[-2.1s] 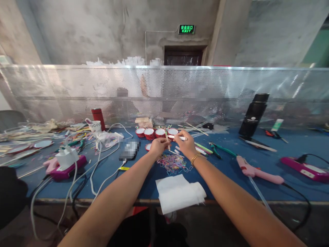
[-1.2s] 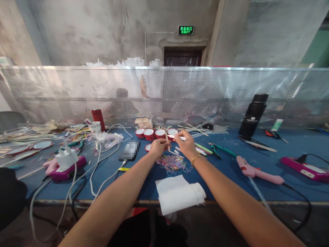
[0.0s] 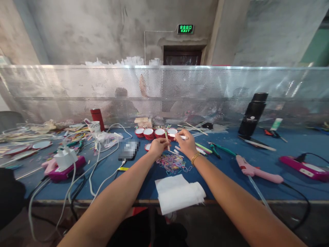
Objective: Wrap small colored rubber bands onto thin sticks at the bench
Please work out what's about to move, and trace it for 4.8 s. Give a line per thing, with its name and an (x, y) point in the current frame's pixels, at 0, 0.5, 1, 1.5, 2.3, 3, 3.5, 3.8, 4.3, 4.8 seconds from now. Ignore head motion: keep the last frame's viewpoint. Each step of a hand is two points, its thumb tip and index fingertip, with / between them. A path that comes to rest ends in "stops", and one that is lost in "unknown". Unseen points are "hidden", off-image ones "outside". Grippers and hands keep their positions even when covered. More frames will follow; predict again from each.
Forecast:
left hand: (173, 140)/(172, 142) (174, 141)/(172, 142) (173, 142)/(171, 142) (174, 141)/(171, 142) (174, 141)/(171, 142) (174, 140)/(171, 142) (173, 140)/(171, 142) (173, 142)/(171, 142) (171, 145)/(171, 145) (170, 149)/(170, 147)

